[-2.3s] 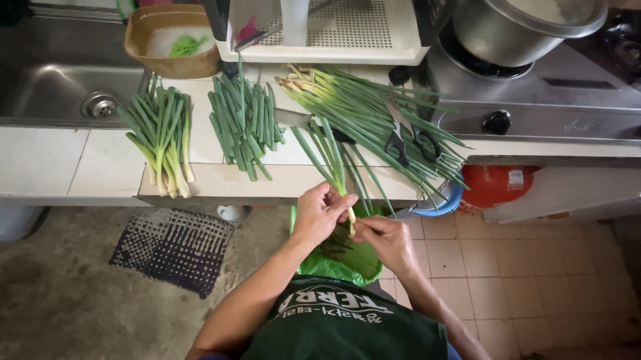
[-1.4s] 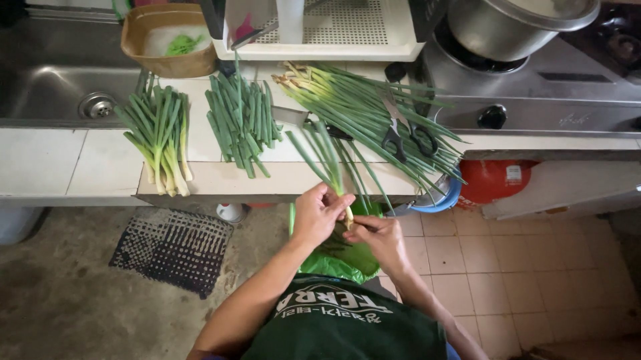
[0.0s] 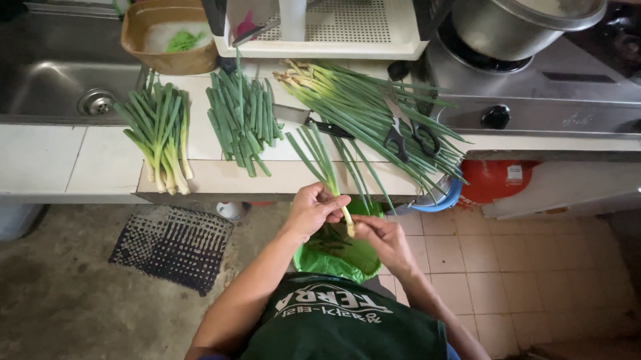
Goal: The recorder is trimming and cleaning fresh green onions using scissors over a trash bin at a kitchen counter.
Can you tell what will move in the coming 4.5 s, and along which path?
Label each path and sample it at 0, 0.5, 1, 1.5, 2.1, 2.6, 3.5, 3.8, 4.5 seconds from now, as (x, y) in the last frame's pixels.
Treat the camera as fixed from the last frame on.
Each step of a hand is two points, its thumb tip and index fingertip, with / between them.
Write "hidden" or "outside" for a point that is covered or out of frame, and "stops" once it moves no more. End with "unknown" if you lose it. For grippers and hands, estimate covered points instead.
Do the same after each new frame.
trimmed green onion: (330, 182) (328, 185) (328, 183) (328, 185) (322, 192) (201, 139) hidden hidden hidden
black-handled scissors: (408, 132) (408, 132) (408, 132) (408, 132) (408, 132) (408, 132) (408, 132) (408, 132) (452, 122)
left hand: (348, 199)/(337, 203) (350, 193)/(339, 204) (347, 193)/(336, 202) (349, 203)/(343, 204) (342, 210)/(344, 202) (213, 157)/(216, 161) (311, 125)/(309, 124) (313, 98)/(318, 94) (300, 93)/(304, 91)
right hand: (356, 227)/(352, 220) (360, 217)/(358, 217) (365, 219)/(360, 219) (363, 221)/(360, 221) (365, 235)/(366, 230) (365, 243)/(360, 236) (400, 248)/(399, 244) (406, 170)/(420, 148) (436, 144)/(453, 116)

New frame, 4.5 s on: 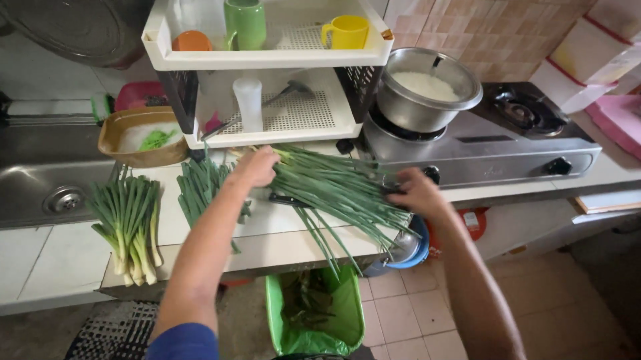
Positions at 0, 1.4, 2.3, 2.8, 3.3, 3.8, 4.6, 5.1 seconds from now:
black-handled scissors: (391, 180) (364, 265) (358, 310) (358, 308) (359, 321) (300, 292) (254, 251) (240, 223)
green onion with thin side shoot: (301, 168) (241, 247) (229, 291) (227, 296) (222, 291) (217, 268) (207, 263) (208, 248)
left hand: (269, 169)/(273, 167) (199, 274)/(206, 282) (174, 316)/(184, 319) (173, 321)/(179, 330) (174, 315)/(182, 325) (179, 303)/(191, 305) (182, 298)/(186, 310) (202, 277)/(210, 293)
right hand: (387, 199)/(397, 174) (366, 282)/(369, 260) (366, 336)/(361, 312) (365, 334)/(360, 312) (375, 352)/(364, 334) (320, 311)/(309, 292) (269, 253)/(271, 252) (250, 221)/(260, 223)

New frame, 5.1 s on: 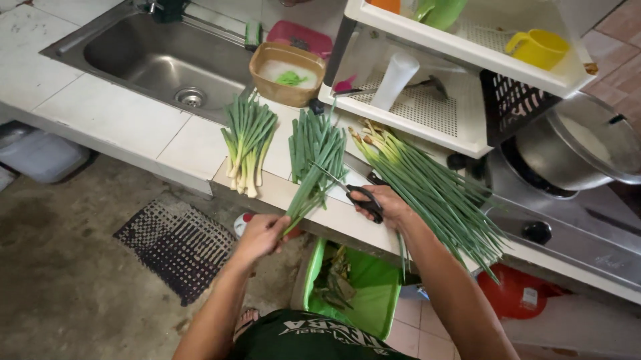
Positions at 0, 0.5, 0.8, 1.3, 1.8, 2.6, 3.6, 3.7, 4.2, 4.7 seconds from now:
black-handled scissors: (352, 191) (353, 192) (379, 191) (442, 204) (461, 214) stops
green onion with thin side shoot: (303, 198) (305, 202) (269, 203) (302, 181) (356, 186) (376, 218) (346, 209) (353, 208) (392, 211) (386, 206)
left hand: (288, 220)/(288, 236) (288, 224)/(286, 242) (261, 208)/(265, 221) (305, 191)/(299, 191) (365, 197)/(350, 189) (391, 239)/(381, 234) (369, 229)/(376, 215) (368, 228)/(375, 214) (415, 230)/(410, 233) (403, 217)/(405, 220)
right hand: (353, 194)/(358, 200) (353, 196)/(357, 198) (380, 193)/(373, 193) (429, 218)/(453, 205) (374, 233)/(372, 222) (388, 241)/(388, 240) (408, 241)/(400, 236) (410, 249)/(400, 240) (407, 278)/(403, 264) (388, 288)/(387, 271)

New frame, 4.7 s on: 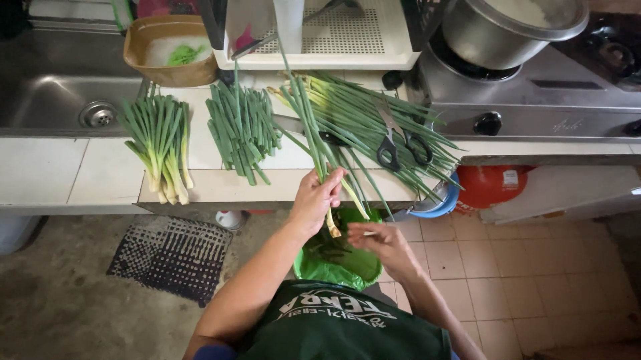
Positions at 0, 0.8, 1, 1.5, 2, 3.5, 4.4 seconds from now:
black-handled scissors: (399, 141) (399, 141) (399, 141) (399, 141) (399, 141) (464, 140) (405, 220)
green onion with thin side shoot: (320, 165) (314, 169) (297, 157) (137, 145) hidden hidden hidden
slender green onion: hidden hidden hidden hidden hidden (323, 104) (273, 183)
left hand: (342, 170)/(345, 172) (330, 164)/(334, 167) (314, 159)/(320, 163) (148, 161)/(139, 163) (166, 157)/(142, 157) (286, 106)/(289, 104) (231, 207)/(234, 215)
right hand: (357, 241)/(351, 224) (357, 222)/(354, 222) (349, 233)/(350, 233) (357, 252)/(356, 252) (360, 254)/(357, 253) (473, 149)/(468, 137) (420, 238)/(409, 218)

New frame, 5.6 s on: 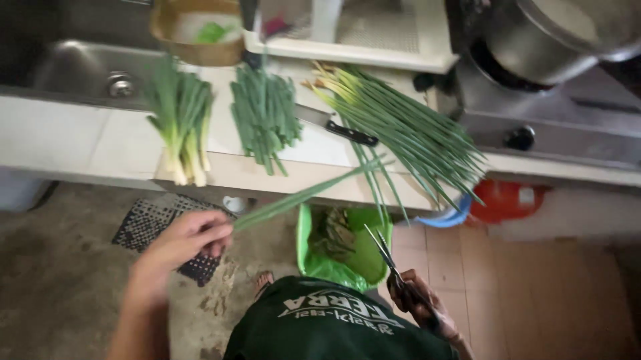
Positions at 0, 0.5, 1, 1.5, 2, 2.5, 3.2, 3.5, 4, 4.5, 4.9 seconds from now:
black-handled scissors: (397, 277) (331, 194) (296, 152) (310, 155) (358, 155) (449, 187) (511, 262) (529, 272) (451, 233) (368, 196) (390, 180)
slender green onion: (270, 210) (267, 173) (253, 172) (258, 178) (162, 110) hidden hidden hidden hidden hidden hidden
long leafy green onion: hidden hidden hidden hidden hidden hidden hidden (375, 95) (332, 100) (267, 140) (269, 165)
left hand: (227, 234)/(229, 237) (244, 198)/(245, 206) (251, 184)/(254, 190) (256, 184)/(259, 190) (161, 112)/(157, 115) (203, 112)/(195, 102) (334, 102)/(336, 100) (338, 89)/(345, 90) (279, 122)/(281, 113) (235, 187)/(232, 170) (229, 210)/(226, 195)
right hand: (416, 307)/(393, 286) (333, 213)/(331, 195) (297, 157)/(303, 161) (311, 159)/(317, 160) (364, 164)/(362, 163) (460, 200)/(455, 190) (522, 283)/(518, 277) (541, 288)/(535, 280) (467, 259)/(455, 233) (367, 223)/(364, 192) (395, 200)/(393, 178)

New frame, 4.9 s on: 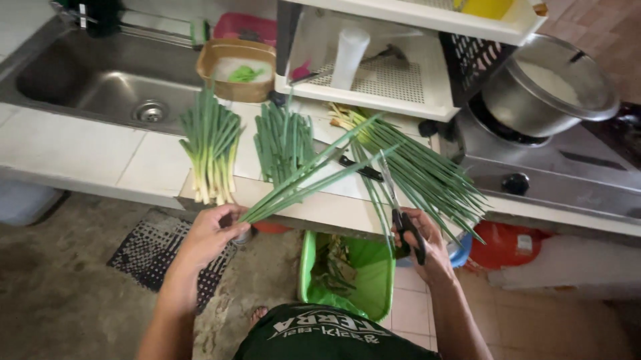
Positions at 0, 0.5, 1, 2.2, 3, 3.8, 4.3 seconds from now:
black-handled scissors: (399, 215) (411, 266) (402, 311) (394, 304) (352, 243) (334, 214) (310, 180)
long leafy green onion: (290, 190) (296, 242) (298, 266) (287, 240) (297, 183) (291, 178) (273, 167)
left hand: (250, 227)/(249, 214) (246, 261)/(255, 252) (247, 270)/(255, 266) (239, 260)/(246, 256) (271, 223)/(270, 214) (273, 214)/(269, 205) (272, 194)/(265, 188)
right hand: (403, 232)/(402, 213) (425, 289)/(413, 262) (407, 334)/(402, 315) (405, 326)/(390, 307) (363, 273)/(352, 236) (332, 227)/(333, 211) (311, 182)/(317, 187)

